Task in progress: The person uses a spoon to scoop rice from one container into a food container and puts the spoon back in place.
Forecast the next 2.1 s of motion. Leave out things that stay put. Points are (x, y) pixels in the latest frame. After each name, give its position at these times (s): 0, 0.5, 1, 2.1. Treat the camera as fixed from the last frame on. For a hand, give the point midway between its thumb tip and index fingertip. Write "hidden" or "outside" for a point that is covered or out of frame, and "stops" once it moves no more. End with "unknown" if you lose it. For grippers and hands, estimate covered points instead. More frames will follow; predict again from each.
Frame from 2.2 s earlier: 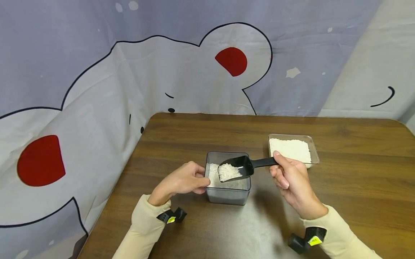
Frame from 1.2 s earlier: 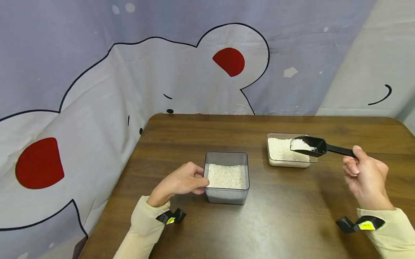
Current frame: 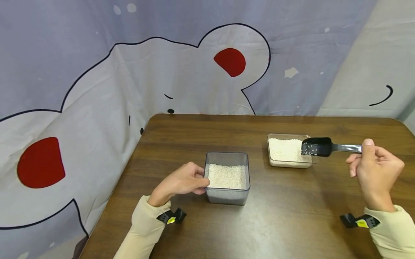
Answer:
black plastic scoop spoon: (328, 147) (312, 149) (260, 161) hidden
right hand: (354, 147) (336, 152) (283, 154) unknown

